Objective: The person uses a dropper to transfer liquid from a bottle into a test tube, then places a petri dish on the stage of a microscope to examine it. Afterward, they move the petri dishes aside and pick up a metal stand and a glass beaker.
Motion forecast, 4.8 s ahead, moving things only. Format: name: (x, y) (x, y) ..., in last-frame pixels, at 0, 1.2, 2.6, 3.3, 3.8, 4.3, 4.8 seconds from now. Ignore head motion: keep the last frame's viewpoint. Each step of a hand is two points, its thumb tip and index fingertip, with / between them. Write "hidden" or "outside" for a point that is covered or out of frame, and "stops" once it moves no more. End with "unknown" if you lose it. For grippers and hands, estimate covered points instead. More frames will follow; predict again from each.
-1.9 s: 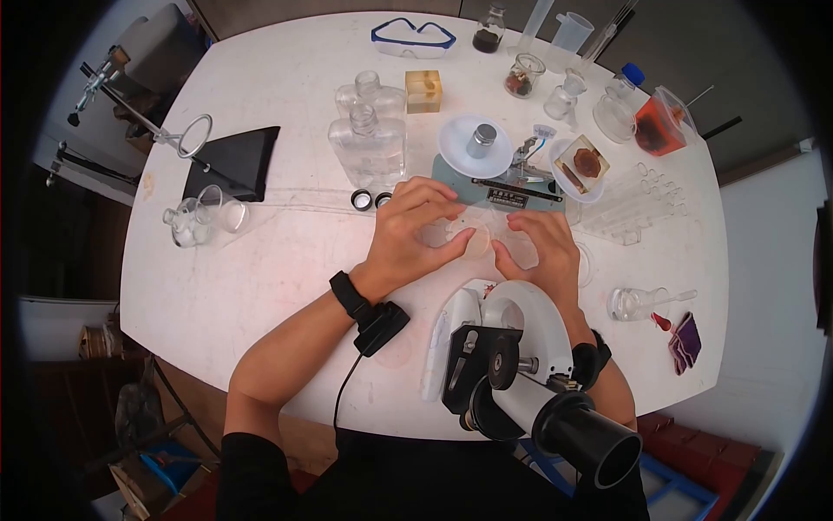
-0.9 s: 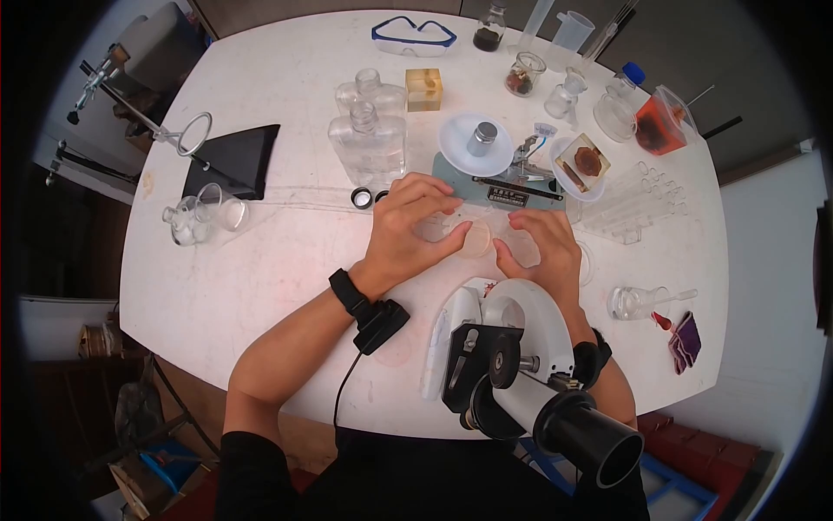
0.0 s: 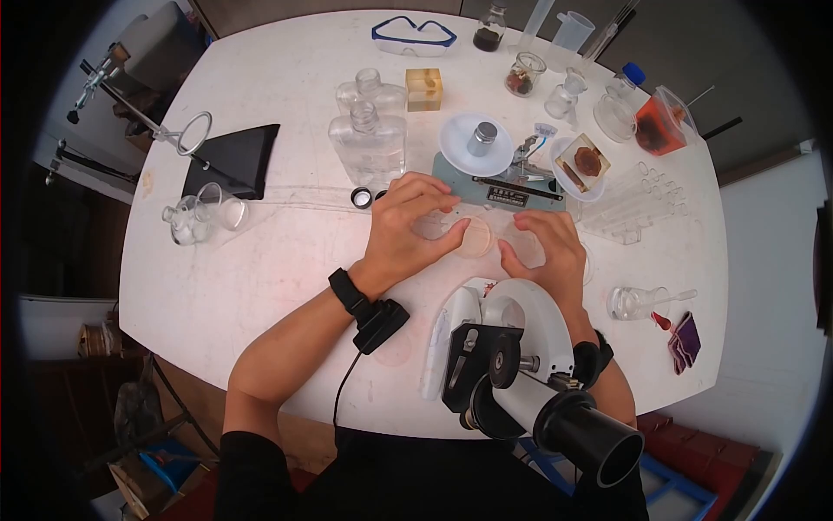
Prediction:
clear petri dish lid: (436, 221) (442, 229) (448, 236) stops
clear petri dish lid: (526, 245) (553, 240) (543, 245) stops
left hand: (456, 220)/(456, 204) (456, 233)/(455, 213) (458, 240)/(455, 223) unknown
right hand: (508, 247)/(520, 226) (543, 252)/(547, 236) (534, 258)/(541, 244) stops

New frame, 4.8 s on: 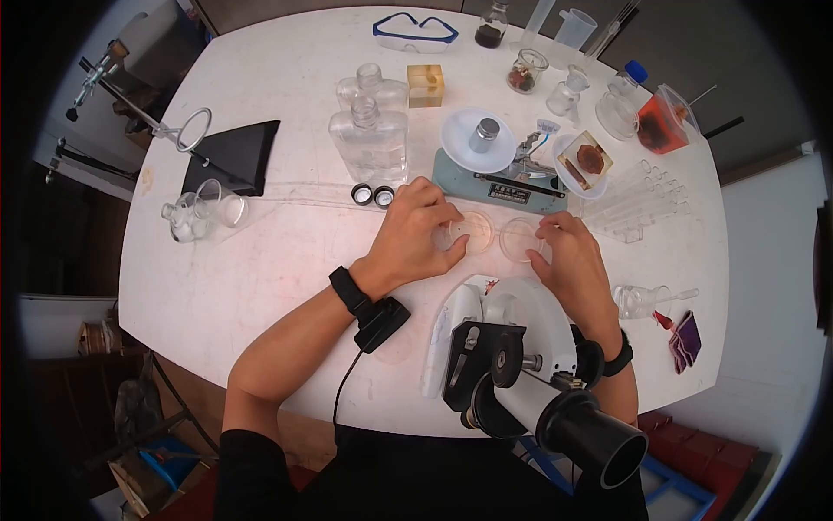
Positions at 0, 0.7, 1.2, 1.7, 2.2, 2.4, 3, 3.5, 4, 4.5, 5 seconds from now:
clear petri dish lid: (544, 244) (544, 242) (543, 243) (544, 243) (545, 242) (549, 241) (554, 241) stops
left hand: (457, 237)/(455, 224) (458, 237)/(456, 225) (458, 237)/(455, 226) (458, 239)/(455, 226) (459, 237)/(456, 225) (459, 237)/(457, 223) (460, 236)/(461, 221) (458, 236)/(463, 219) (461, 240)/(468, 225) stops
right hand: (536, 257)/(542, 237) (535, 256)/(541, 238) (535, 255)/(540, 238) (536, 255)/(539, 238) (536, 255)/(541, 238) (539, 256)/(546, 239) (546, 252)/(552, 234) (553, 250)/(554, 231) (560, 250)/(557, 229) (558, 250)/(554, 228) (551, 251)/(551, 231)

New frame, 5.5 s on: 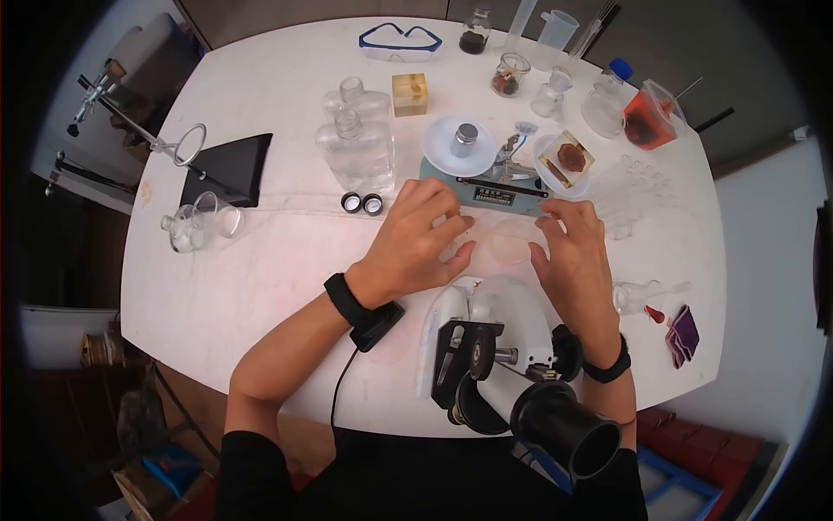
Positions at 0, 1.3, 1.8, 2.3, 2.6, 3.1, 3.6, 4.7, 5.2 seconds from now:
clear petri dish lid: (453, 236) (483, 236) stops
left hand: (462, 244)/(468, 228) (492, 249)/(501, 233) stops

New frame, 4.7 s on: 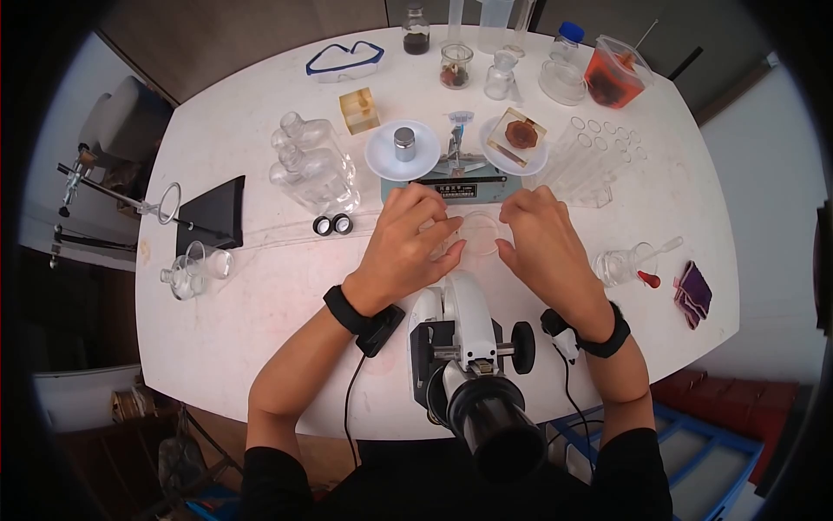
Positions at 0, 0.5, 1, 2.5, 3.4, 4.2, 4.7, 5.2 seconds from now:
clear petri dish lid: (441, 234) (441, 234) hidden (412, 231) (419, 236) (419, 237) hidden hidden
clear petri dish lid: (515, 231) (520, 228) (519, 228) (501, 230) (490, 228) stops
right hand: (508, 241)/(507, 224) (517, 232)/(513, 221) (517, 232)/(509, 218) (496, 238)/(496, 220) (491, 245)/(489, 224) (488, 247)/(484, 225) stops

